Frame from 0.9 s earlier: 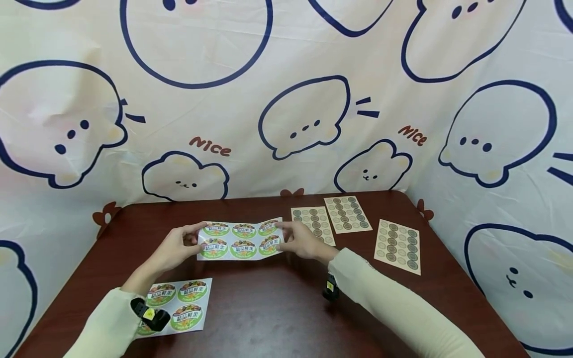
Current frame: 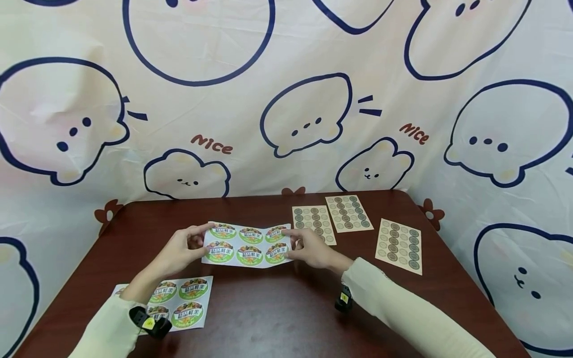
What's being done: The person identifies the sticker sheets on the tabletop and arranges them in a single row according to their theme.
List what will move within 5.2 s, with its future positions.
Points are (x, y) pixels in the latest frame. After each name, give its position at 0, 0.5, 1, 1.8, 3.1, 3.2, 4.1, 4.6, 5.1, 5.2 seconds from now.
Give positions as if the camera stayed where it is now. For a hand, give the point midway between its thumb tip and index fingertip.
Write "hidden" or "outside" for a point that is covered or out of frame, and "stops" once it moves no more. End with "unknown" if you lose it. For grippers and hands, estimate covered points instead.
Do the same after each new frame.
white sheet of green round stickers: (248, 246) (251, 250) (254, 254) (256, 261) (258, 279) (259, 281) (258, 289) (256, 296) stops
left hand: (206, 237) (208, 241) (211, 244) (212, 251) (215, 271) (215, 272) (215, 284) (213, 292) stops
right hand: (276, 244) (279, 249) (282, 252) (285, 262) (290, 277) (290, 278) (291, 286) (289, 292) stops

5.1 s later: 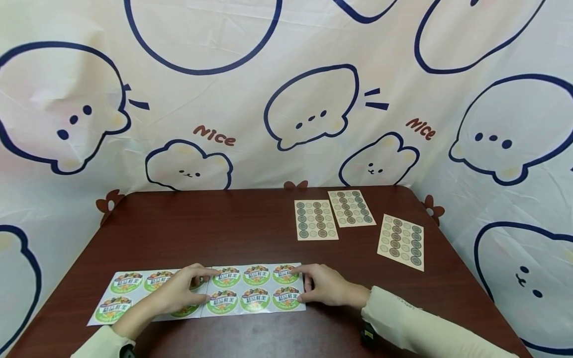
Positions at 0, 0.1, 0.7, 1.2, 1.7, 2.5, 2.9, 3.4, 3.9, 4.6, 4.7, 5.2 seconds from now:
left hand: (213, 286) (212, 286) (206, 282) (206, 282) (214, 264) (245, 246) (259, 235) (278, 227) (287, 223) (292, 219) (293, 222) (294, 226)
right hand: (288, 286) (286, 285) (280, 277) (280, 276) (285, 271) (304, 245) (315, 233) (329, 223) (327, 222) stops

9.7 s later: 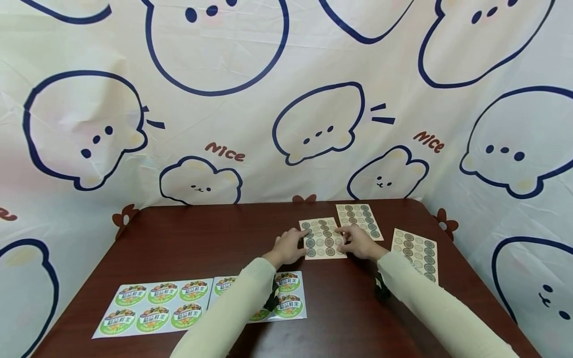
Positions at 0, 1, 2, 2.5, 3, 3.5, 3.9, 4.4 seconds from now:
tan sheet of small round stickers: (322, 239) (323, 240) (323, 244) (323, 246) (328, 257) (330, 267) (333, 279) (333, 288)
left hand: (304, 241) (304, 236) (302, 239) (302, 240) (305, 251) (308, 263) (310, 273) (310, 285)
right hand: (330, 239) (331, 232) (331, 238) (332, 243) (336, 252) (341, 264) (342, 275) (341, 285)

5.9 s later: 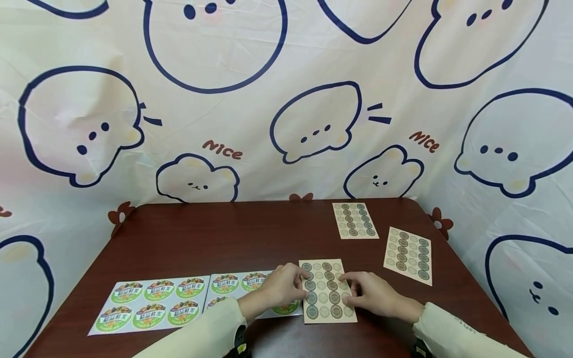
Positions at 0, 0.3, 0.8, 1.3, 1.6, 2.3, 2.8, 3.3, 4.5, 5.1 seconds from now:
left hand: (303, 288) (303, 291) (303, 292) (303, 293) (303, 292) (302, 289) (301, 279) (303, 268) (298, 248) (299, 241)
right hand: (333, 289) (334, 289) (334, 292) (334, 292) (334, 293) (333, 290) (335, 275) (337, 263) (346, 244) (350, 237)

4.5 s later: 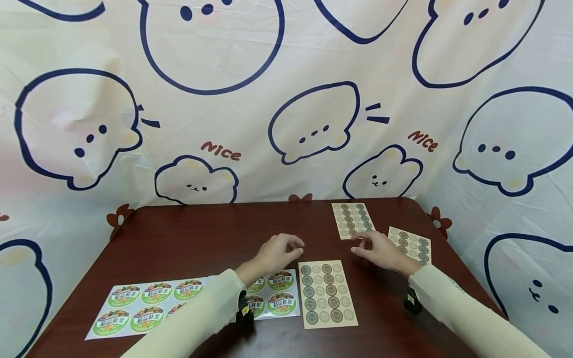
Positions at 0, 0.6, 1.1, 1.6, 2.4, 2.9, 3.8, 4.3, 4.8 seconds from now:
tan sheet of small round stickers: (354, 221) (354, 221) (354, 221) (354, 220) (351, 221) (344, 223) (323, 229) (310, 232) (308, 233)
left hand: (298, 248) (298, 242) (298, 237) (298, 233) (296, 235) (296, 236) (290, 235) stops
right hand: (346, 244) (350, 237) (355, 232) (360, 226) (360, 229) (352, 232) (330, 238) (317, 239) (316, 236)

